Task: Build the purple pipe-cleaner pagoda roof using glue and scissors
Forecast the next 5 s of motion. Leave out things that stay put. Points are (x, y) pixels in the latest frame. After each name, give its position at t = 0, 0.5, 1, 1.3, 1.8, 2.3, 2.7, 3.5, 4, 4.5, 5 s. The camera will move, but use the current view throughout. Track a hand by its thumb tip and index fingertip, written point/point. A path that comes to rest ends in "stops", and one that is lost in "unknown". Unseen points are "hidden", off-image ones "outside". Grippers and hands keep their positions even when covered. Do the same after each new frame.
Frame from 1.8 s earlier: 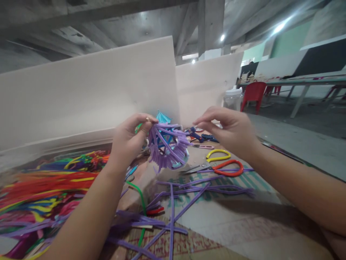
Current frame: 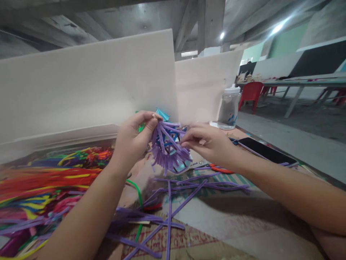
left hand: (158, 119)/(160, 121) (152, 116)/(153, 118) (144, 112)/(145, 114) (145, 111)/(145, 114) (134, 110)/(136, 111) (144, 111)/(145, 114) (144, 111)/(145, 114) (148, 122)/(151, 122) (153, 124)/(154, 122) (159, 131)/(160, 128) (174, 170)/(177, 168)
right hand: (182, 143)/(182, 147) (196, 116)/(196, 125) (180, 143)/(178, 139) (179, 139)/(183, 145) (184, 129)/(187, 132) (177, 154)/(177, 146) (180, 141)/(181, 147) (186, 142)/(185, 146) (185, 158)/(184, 157) (185, 150)/(184, 152) (185, 160)/(183, 156)

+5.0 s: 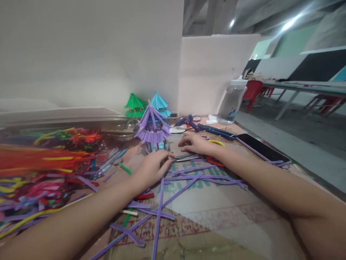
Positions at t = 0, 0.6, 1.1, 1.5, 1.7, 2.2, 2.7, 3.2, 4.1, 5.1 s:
left hand: (170, 159)/(173, 157) (167, 158)/(172, 155) (167, 158)/(170, 156) (167, 158)/(170, 155) (167, 158)/(171, 156) (167, 158)/(171, 156) (167, 158)/(171, 156) (163, 154)/(163, 153) (162, 149)/(162, 152) (159, 147)/(159, 151)
right hand: (181, 150)/(179, 146) (186, 138)/(182, 136) (182, 140)/(184, 141) (175, 133)/(174, 126) (170, 132)/(169, 130) (167, 133)/(172, 134) (175, 131)/(178, 130) (182, 128)/(185, 130) (179, 130)/(184, 134) (193, 137)/(191, 137)

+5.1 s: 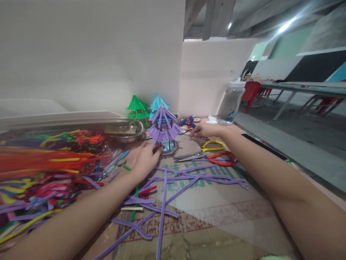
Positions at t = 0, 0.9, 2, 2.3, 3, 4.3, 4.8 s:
right hand: (194, 138)/(192, 138) (186, 138)/(189, 138) (194, 143)/(187, 143) (195, 147)/(188, 142) (186, 143)/(187, 143) (187, 155)/(184, 155) (196, 138)/(195, 140)

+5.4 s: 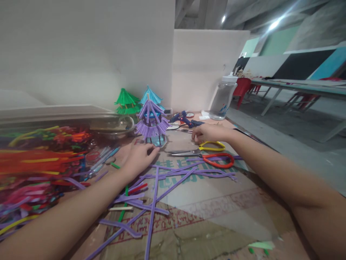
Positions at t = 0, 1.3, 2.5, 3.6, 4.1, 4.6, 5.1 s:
purple pipe cleaner: hidden hidden (188, 168) (188, 168) (183, 162) (184, 165) (189, 140)
left hand: (159, 148)/(155, 155) (168, 150)/(170, 154) (171, 154)/(171, 160) (158, 151)/(158, 152) (150, 150)/(151, 151) (149, 138)/(150, 139) (139, 137)/(137, 128)
right hand: (197, 141)/(195, 141) (177, 151)/(177, 153) (170, 157)/(163, 152) (258, 249)/(261, 241) (173, 162)/(169, 155) (172, 161)/(173, 162) (186, 133)/(182, 137)

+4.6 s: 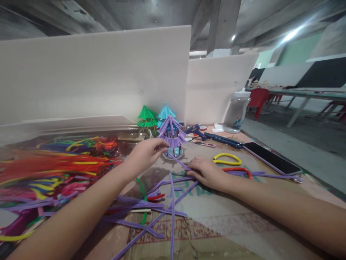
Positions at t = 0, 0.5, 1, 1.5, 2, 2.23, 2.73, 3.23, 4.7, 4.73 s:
purple pipe cleaner: (199, 176) (204, 152) (256, 93) (201, 167) stops
purple pipe cleaner: (174, 209) (174, 209) (174, 209) (174, 209) (140, 196) hidden hidden hidden hidden hidden
left hand: (167, 149)/(167, 149) (157, 147)/(155, 140) (157, 154)/(158, 155) (165, 176)/(167, 172) (155, 173)/(157, 173) (156, 160)/(153, 163) (167, 157)/(167, 154) (168, 156)/(165, 156) unknown
right hand: (186, 172)/(187, 173) (200, 146)/(197, 149) (232, 121)/(223, 123) (191, 165)/(187, 167) (192, 163)/(188, 166) (191, 164)/(188, 166) (191, 166)/(187, 167) (190, 166)/(187, 167) (192, 164)/(191, 168) (193, 163)/(191, 166)

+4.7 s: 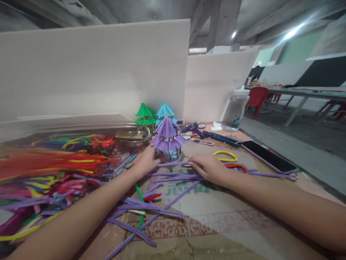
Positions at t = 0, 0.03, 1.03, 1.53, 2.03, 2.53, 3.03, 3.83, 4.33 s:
purple pipe cleaner: (198, 164) (198, 164) (208, 165) (207, 164) (207, 164) (208, 164) (209, 164) (209, 163) (206, 170)
right hand: (190, 162)/(189, 166) (191, 162)/(190, 164) (190, 164)/(191, 165) (189, 165)/(190, 166) (189, 164)/(189, 165) (190, 165)/(189, 166) (190, 164)/(189, 164) (192, 160)/(188, 158) (186, 169)/(183, 165)

